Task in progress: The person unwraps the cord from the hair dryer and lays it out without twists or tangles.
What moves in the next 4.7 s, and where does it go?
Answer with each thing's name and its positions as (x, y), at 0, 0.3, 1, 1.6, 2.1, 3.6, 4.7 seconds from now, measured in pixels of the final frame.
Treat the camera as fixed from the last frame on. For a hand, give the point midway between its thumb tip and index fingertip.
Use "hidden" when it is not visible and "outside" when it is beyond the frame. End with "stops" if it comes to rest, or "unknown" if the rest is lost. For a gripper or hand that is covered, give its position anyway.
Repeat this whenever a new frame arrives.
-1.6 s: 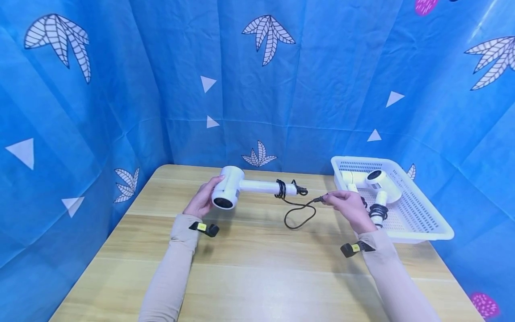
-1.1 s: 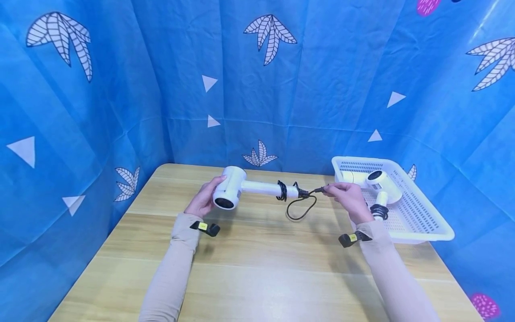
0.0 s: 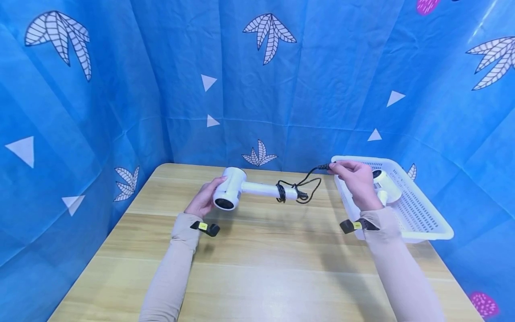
right hand: (327, 164) (331, 159) (349, 154) (343, 176) (336, 187) (335, 182) (336, 166)

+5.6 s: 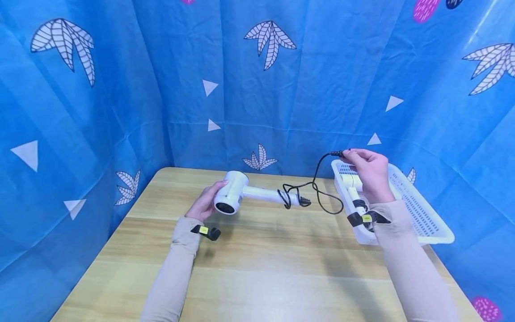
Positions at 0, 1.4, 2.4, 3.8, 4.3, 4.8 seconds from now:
right hand: (341, 151) (349, 166) (335, 184) (333, 168) (333, 159) (336, 145)

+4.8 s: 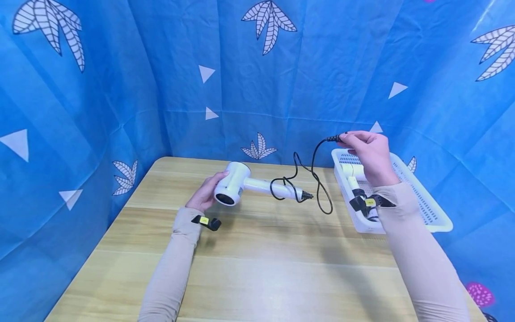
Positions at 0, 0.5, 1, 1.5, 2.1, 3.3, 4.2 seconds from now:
right hand: (337, 134) (345, 129) (348, 144) (340, 163) (335, 170) (340, 150) (355, 118)

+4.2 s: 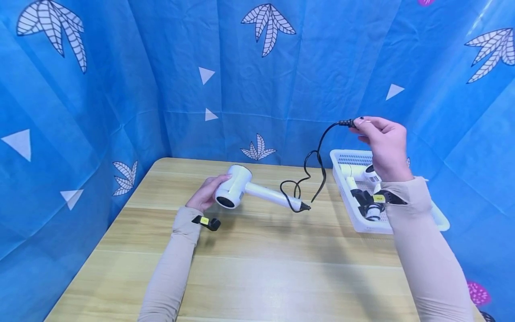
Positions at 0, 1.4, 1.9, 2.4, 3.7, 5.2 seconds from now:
white hair dryer with black cord: (252, 190) (216, 181) (187, 175) (184, 170) (188, 170) (204, 171)
left hand: (229, 178) (189, 174) (159, 171) (151, 168) (158, 170) (177, 170)
right hand: (353, 118) (353, 142) (371, 147) (393, 139) (325, 202) (328, 225)

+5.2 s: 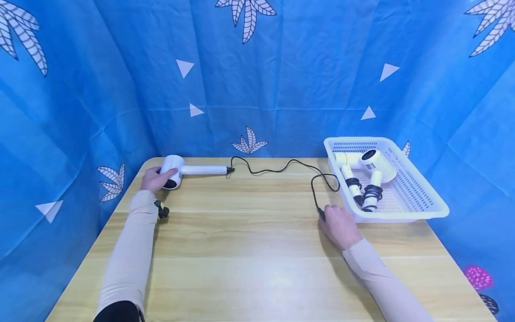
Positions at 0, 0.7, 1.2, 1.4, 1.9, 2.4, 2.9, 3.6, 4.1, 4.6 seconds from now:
white hair dryer with black cord: (189, 170) (202, 172) stops
left hand: (165, 170) (178, 170) (179, 169) (179, 169) (171, 160) (201, 148) (241, 151) (304, 156) (331, 157) (341, 162)
right hand: (322, 220) (323, 222) (322, 224) (322, 224) (321, 226) (340, 213) (374, 194) (370, 198) stops

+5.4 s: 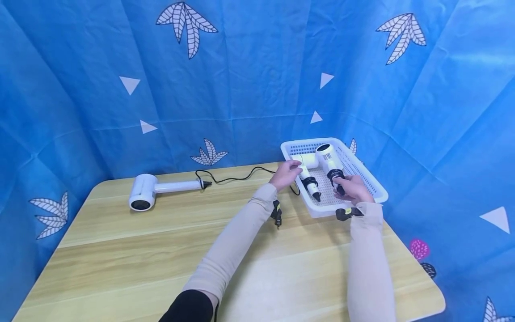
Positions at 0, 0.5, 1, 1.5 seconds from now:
white hair dryer with black cord: (331, 165) (328, 160) (316, 162) (301, 167)
left hand: (299, 166) (295, 160) (286, 155) (272, 156)

